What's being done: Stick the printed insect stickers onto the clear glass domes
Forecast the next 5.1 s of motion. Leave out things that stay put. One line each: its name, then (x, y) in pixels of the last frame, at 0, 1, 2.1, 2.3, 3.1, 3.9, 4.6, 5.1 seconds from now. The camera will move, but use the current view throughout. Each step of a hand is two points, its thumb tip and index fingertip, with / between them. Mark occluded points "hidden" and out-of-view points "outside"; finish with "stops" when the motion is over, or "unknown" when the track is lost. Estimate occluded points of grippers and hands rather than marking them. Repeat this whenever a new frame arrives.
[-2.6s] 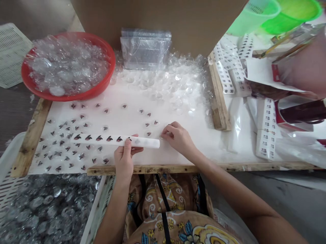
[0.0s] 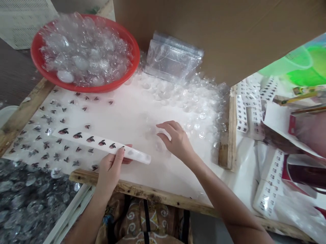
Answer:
right hand: (160, 133)/(157, 128) (148, 140)/(143, 138) (136, 129)/(132, 129) (136, 131)/(133, 131) (150, 126)/(150, 123) (149, 120)/(144, 118) (158, 115)/(153, 114) (165, 124)/(159, 124)

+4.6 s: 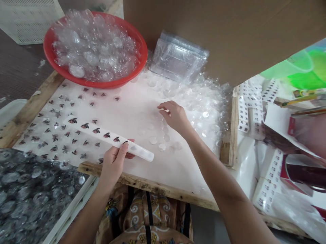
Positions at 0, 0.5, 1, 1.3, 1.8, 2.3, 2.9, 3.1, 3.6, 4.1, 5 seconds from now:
insect sticker: (117, 139) (117, 139) (117, 139) (117, 139) (117, 139) (117, 139) (110, 139) stops
insect sticker: (107, 135) (107, 135) (107, 135) (107, 135) (107, 135) (107, 135) (99, 136) stops
insect sticker: (96, 131) (97, 131) (97, 130) (97, 130) (96, 131) (96, 130) (87, 133) stops
insect sticker: (85, 126) (85, 126) (85, 125) (85, 126) (85, 125) (85, 126) (75, 129) stops
insect sticker: (73, 121) (73, 121) (74, 120) (74, 120) (74, 121) (73, 120) (62, 126) stops
left hand: (128, 143)/(132, 141) (128, 142)/(133, 141) (128, 142)/(133, 142) (128, 143)/(133, 142) (128, 143)/(133, 142) (128, 143)/(133, 142) (121, 142)/(127, 141) stops
right hand: (163, 112)/(158, 111) (169, 121)/(163, 121) (164, 133)/(163, 129) (165, 127)/(160, 126) (171, 146)/(165, 143) (170, 139)/(167, 136) (157, 164)/(149, 161) (151, 179)/(145, 180) (151, 163)/(148, 160) (150, 153)/(146, 156) (175, 150)/(173, 145)

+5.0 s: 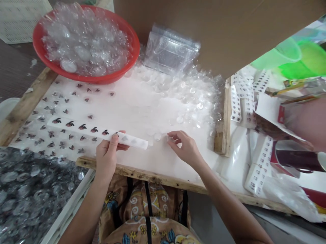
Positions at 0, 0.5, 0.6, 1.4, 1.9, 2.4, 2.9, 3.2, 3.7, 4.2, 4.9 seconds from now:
white sticker backing strip: (100, 131) (100, 131) (101, 131) (100, 131) (101, 131) (100, 131) (102, 131) (101, 131) (112, 138) stops
insect sticker: hidden hidden hidden hidden hidden hidden hidden hidden (130, 140) (135, 124) (135, 110)
insect sticker: (94, 129) (95, 129) (96, 129) (95, 129) (95, 129) (94, 129) (97, 129) (98, 130) (110, 137) stops
insect sticker: (83, 127) (83, 127) (84, 126) (83, 126) (83, 126) (82, 126) (86, 126) (85, 126) (98, 136) stops
insect sticker: (70, 124) (70, 123) (72, 123) (71, 123) (71, 123) (70, 123) (74, 122) (72, 122) (85, 134) stops
insect sticker: (57, 121) (58, 120) (59, 120) (58, 120) (58, 120) (57, 119) (62, 119) (58, 119) (70, 132) (69, 133) (72, 131)
right hand: (170, 142)/(168, 137) (165, 147)/(164, 141) (166, 144)/(166, 138) (171, 124)/(167, 118) (169, 114)/(167, 112) (159, 113)/(156, 109) (163, 108)/(157, 106) (152, 116)/(151, 111) (140, 142)/(131, 136) (138, 121)/(139, 125) (138, 109)/(136, 110)

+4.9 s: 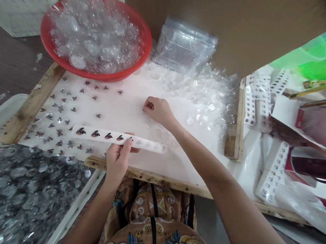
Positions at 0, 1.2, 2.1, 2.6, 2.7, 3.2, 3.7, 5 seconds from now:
white sticker backing strip: (120, 139) (123, 138) (130, 142) (136, 144) (136, 145) (140, 146) stops
insect sticker: hidden (140, 134) (144, 124) stops
insect sticker: (120, 138) (120, 136) (125, 138) (135, 143) (135, 143) (155, 120) stops
insect sticker: (108, 136) (109, 134) (115, 132) hidden hidden hidden hidden (153, 108)
insect sticker: (95, 134) (97, 130) (106, 127) (114, 135) (115, 135) (117, 134) (120, 133) (120, 135)
insect sticker: (81, 131) (85, 127) (95, 121) (102, 132) (104, 131) (106, 130) (110, 129) (109, 131)
left hand: (130, 139)/(132, 135) (122, 138)/(133, 137) (126, 140)/(133, 131) (125, 140)/(133, 138) (126, 140)/(134, 137) (127, 140)/(134, 135) (130, 140)/(131, 128) (143, 148)/(138, 134)
right hand: (147, 108)/(145, 109) (143, 130)/(143, 134) (149, 121)/(144, 118) (141, 143)/(135, 144) (143, 145)/(135, 147) (158, 118)/(160, 119) (159, 117)/(155, 114) (155, 108)/(156, 109)

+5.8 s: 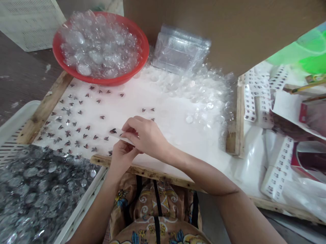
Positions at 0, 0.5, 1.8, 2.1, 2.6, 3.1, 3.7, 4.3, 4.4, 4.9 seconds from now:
white sticker backing strip: (128, 139) (144, 146) (119, 128) (145, 147) (146, 146) (146, 146) (143, 146) outside outside outside
insect sticker: (151, 117) (165, 109) stops
insect sticker: (114, 131) (117, 126) hidden (163, 98) (161, 100) (160, 100) (163, 100) stops
left hand: (147, 146)/(138, 148) (145, 146)/(141, 137) (146, 148)/(137, 146) (146, 146)/(142, 138) (147, 145)/(143, 137) (146, 145)/(142, 137) (139, 147)/(130, 138) outside outside (185, 223)/(178, 215)
right hand: (125, 133)/(124, 133) (166, 108)/(168, 109) (124, 125)/(121, 129) (166, 95)/(168, 98) (162, 98)/(164, 100) (162, 100)/(161, 100) (171, 113)/(166, 107) (198, 162)/(195, 138) (204, 161)/(193, 144) (201, 207)/(200, 207)

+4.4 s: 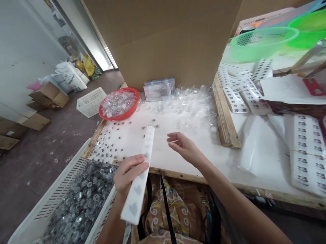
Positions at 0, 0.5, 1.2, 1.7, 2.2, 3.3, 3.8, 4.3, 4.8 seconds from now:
white sticker backing strip: (141, 173) (126, 169) (273, 124) (252, 129) (250, 126) hidden hidden hidden hidden
white strip of insect stickers: hidden hidden (149, 158) (144, 158) (141, 155) (143, 149) (131, 154) (127, 149) (124, 148)
insect sticker: hidden hidden (188, 172) (181, 171) (176, 165) (173, 155) (171, 143) (170, 134) (170, 143)
left hand: (144, 169)/(148, 163) (143, 167)/(141, 165) (151, 159)/(146, 156) (146, 158)/(142, 155) (144, 155)/(139, 153) (143, 148)/(140, 148) (146, 151)/(146, 151) (141, 147)/(141, 148) (138, 147)/(137, 148)
right hand: (167, 143)/(166, 137) (157, 164)/(156, 163) (285, 136)/(282, 135) (246, 138)/(260, 135) (242, 136)/(259, 130) (219, 136)/(226, 120) (163, 150)/(162, 149) (170, 134)/(172, 136) (171, 141)/(173, 143)

